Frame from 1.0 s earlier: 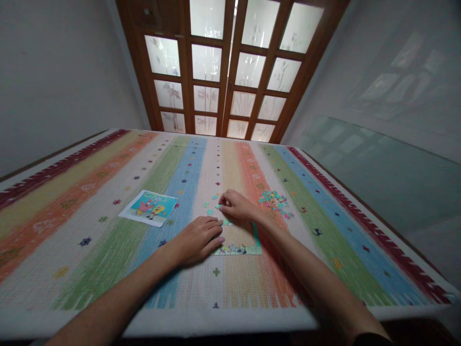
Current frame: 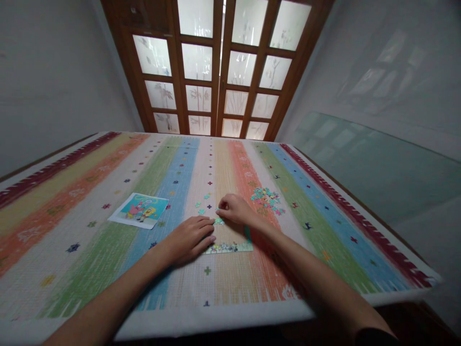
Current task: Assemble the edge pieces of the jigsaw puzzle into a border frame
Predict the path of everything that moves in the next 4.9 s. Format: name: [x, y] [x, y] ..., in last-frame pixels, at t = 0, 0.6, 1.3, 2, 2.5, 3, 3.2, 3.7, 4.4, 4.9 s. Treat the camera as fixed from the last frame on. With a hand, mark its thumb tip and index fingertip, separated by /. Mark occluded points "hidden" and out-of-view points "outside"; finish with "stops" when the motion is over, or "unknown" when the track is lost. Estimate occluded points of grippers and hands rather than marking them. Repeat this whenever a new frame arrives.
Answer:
turquoise jigsaw edge piece: [218, 210] [225, 220] stops
left hand: [215, 239]/[217, 234] [214, 239]/[217, 234] [215, 240]/[217, 235] [213, 240]/[216, 235] [212, 240]/[218, 233] [209, 246]/[217, 219] [206, 254]/[213, 214] [205, 254]/[213, 213] [192, 215]/[193, 205] [196, 223]/[198, 214]
right hand: [218, 213]/[220, 212] [228, 220]/[227, 222] [227, 221]/[226, 222] [235, 210]/[233, 210] [249, 222]/[244, 221] [248, 230]/[243, 224] [250, 247]/[242, 222] [251, 252]/[238, 223] [247, 241]/[241, 225] [245, 241]/[241, 225]

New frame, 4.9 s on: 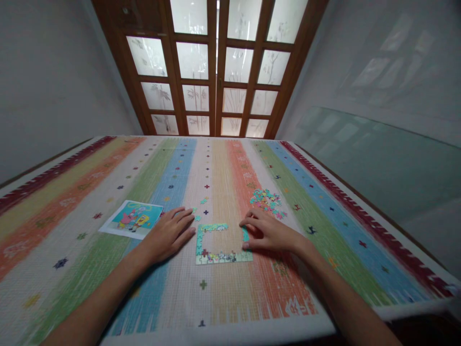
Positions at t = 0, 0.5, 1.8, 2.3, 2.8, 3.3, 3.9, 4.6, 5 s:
turquoise jigsaw edge piece: [194, 211] [194, 211] [192, 214] [187, 214] [202, 228] [216, 236] [232, 226] stops
left hand: [193, 230]/[195, 220] [193, 229]/[195, 220] [190, 219]/[195, 218] [185, 219]/[190, 216] [205, 231]/[210, 228] [215, 238]/[218, 235] [208, 239]/[214, 235] [213, 249]/[219, 243] [213, 251]/[219, 243]
right hand: [244, 248]/[240, 230] [244, 246]/[240, 230] [241, 235]/[243, 233] [239, 234]/[241, 233] [227, 243]/[223, 233] [220, 247]/[216, 240] [233, 230]/[233, 230] stops

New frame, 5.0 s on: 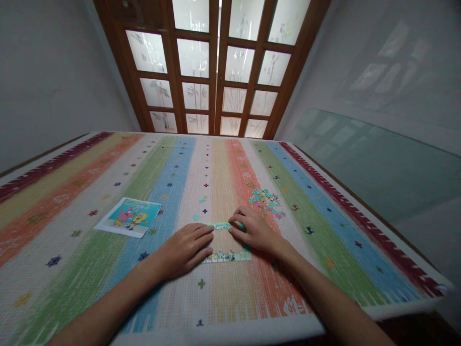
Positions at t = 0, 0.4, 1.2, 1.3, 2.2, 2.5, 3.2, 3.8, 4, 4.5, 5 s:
turquoise jigsaw edge piece: [196, 217] [196, 217] [196, 217] [196, 217] [196, 217] [194, 217] [191, 218] [188, 221] [191, 222] [216, 231] [221, 227]
left hand: [212, 250]/[217, 242] [211, 251]/[218, 242] [209, 245]/[214, 236] [205, 236]/[207, 228] [191, 217]/[197, 201] [191, 217]/[197, 201] [190, 219]/[192, 217] [189, 223]/[187, 221] [191, 222]/[190, 223] [214, 232]/[210, 229] [212, 232]/[212, 230]
right hand: [231, 229]/[230, 229] [231, 228]/[230, 229] [231, 229]/[229, 229] [231, 229]/[229, 229] [236, 222]/[229, 210] [244, 215]/[233, 206] [243, 216]/[234, 210] [240, 219]/[231, 214] [239, 219]/[231, 215] [220, 238]/[216, 230] [225, 232]/[219, 227]

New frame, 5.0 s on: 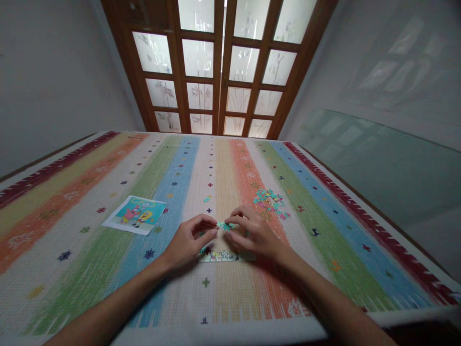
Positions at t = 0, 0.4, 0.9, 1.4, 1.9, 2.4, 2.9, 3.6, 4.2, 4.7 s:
turquoise jigsaw edge piece: [225, 227] [238, 225] [238, 225] [238, 225] [238, 225] [240, 225] [238, 225] [240, 224] hidden hidden
turquoise jigsaw piece: [207, 199] [207, 199] [207, 199] [207, 199] [207, 199] [207, 199] [207, 199] [206, 197] [242, 216] [251, 210]
left hand: [217, 231]/[217, 229] [215, 238]/[221, 238] [216, 243]/[221, 242] [215, 244]/[220, 241] [216, 244]/[222, 241] [215, 244]/[221, 243] [216, 236]/[220, 237] [205, 201]/[204, 202] [242, 221]/[234, 218] [233, 227]/[233, 221]
right hand: [230, 232]/[223, 226] [240, 227]/[237, 225] [239, 229]/[237, 226] [239, 225]/[237, 227] [238, 226]/[235, 228] [242, 223]/[240, 227] [240, 225]/[237, 230] [253, 214]/[250, 218] [242, 217]/[238, 216] [250, 207]/[251, 213]

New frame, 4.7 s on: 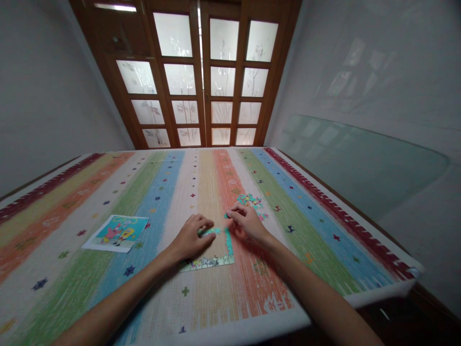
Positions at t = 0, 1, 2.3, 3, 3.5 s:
turquoise jigsaw piece: [227, 215] [227, 215] [227, 217] [226, 221] [223, 227]
right hand: [226, 213]/[228, 218] [226, 212]/[228, 218] [227, 214]/[226, 216] [227, 219]/[223, 219] [225, 225]/[221, 226]

